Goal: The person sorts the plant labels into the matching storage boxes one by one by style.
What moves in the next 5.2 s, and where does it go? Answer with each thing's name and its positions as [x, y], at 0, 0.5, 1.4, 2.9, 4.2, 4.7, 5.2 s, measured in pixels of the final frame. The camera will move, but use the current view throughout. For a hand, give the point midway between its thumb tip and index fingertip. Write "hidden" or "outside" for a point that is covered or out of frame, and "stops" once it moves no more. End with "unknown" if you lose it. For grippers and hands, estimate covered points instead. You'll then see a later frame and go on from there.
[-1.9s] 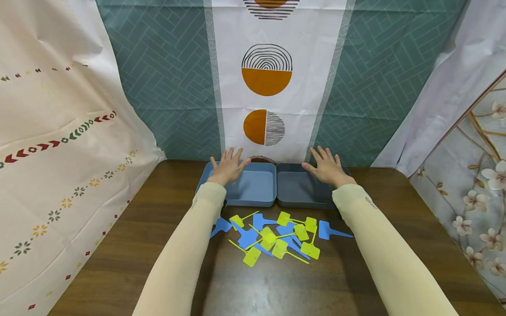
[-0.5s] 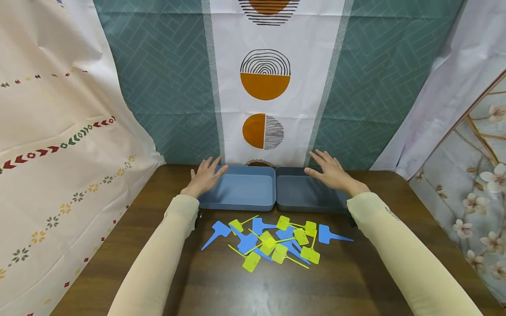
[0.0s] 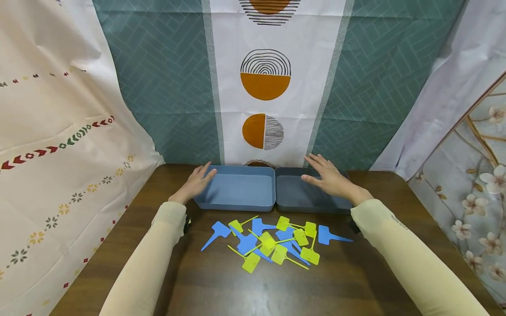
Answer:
left hand: [210, 166] [205, 171] [202, 174] [198, 187] [197, 187] unknown

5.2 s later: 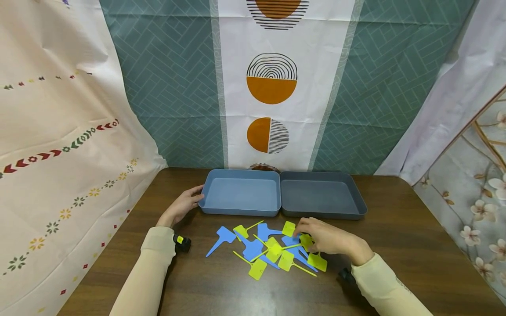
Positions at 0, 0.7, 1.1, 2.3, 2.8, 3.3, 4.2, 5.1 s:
yellow-green plant label: [305, 241] [306, 242] [307, 241] [304, 227] [308, 220] [315, 208] [324, 193] [326, 192]
right hand: [298, 246] [300, 248] [300, 245] [301, 223] [304, 216] [311, 205] [321, 188] [321, 187]

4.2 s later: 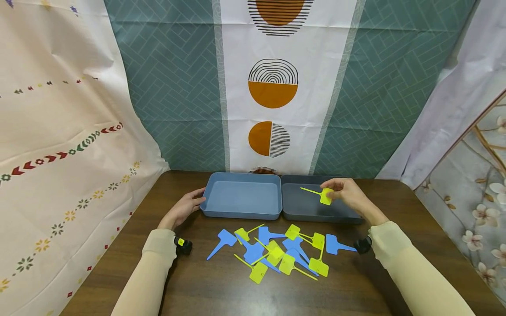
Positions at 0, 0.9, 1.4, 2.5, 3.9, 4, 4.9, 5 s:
yellow-green plant label: [325, 196] [327, 195] [326, 197] [323, 208] stops
right hand: [322, 191] [322, 190] [321, 191] [322, 188] [320, 225] [319, 227] [312, 264] [311, 267]

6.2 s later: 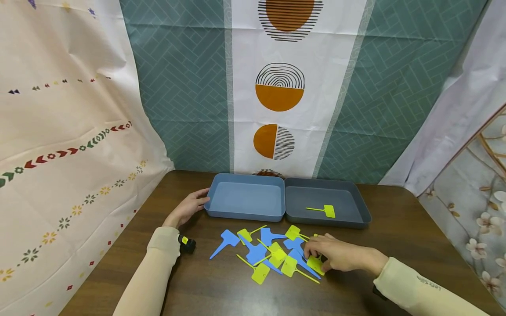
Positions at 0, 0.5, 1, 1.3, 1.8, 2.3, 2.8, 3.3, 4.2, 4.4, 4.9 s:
yellow-green plant label: [315, 265] [317, 262] [321, 262] [320, 247] [325, 225] [331, 209] [336, 198] [338, 192] [333, 201] stops
right hand: [312, 268] [312, 266] [317, 262] [318, 247] [322, 222] [328, 205] [334, 193] [334, 187] [337, 186] [334, 186] [329, 186]

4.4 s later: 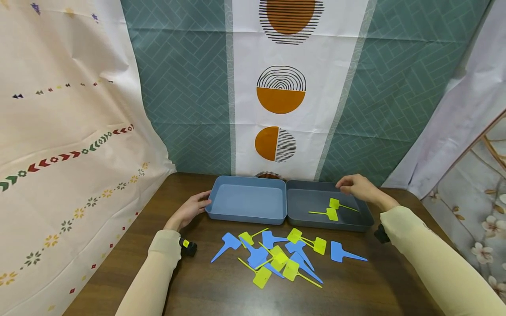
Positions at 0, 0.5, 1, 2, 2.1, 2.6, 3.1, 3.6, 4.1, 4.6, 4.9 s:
right hand: [336, 188] [330, 189] [331, 191] [325, 214] [324, 216] [324, 226] [320, 240] [315, 248] [313, 247] [313, 246] [315, 242]

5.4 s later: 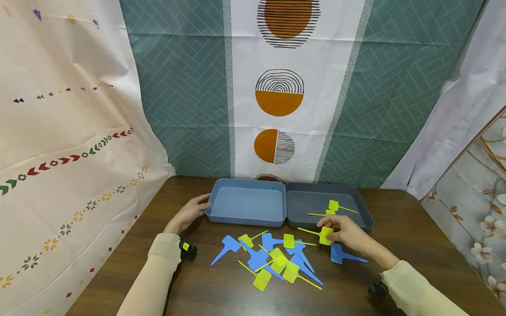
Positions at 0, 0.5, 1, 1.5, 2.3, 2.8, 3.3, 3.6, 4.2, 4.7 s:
yellow-green plant label: [325, 235] [332, 221] [337, 204] [338, 203] [331, 195] [321, 205] stops
right hand: [319, 233] [327, 218] [331, 200] [333, 199] [327, 190] [325, 188] [326, 191] [326, 190] [333, 200] [332, 211]

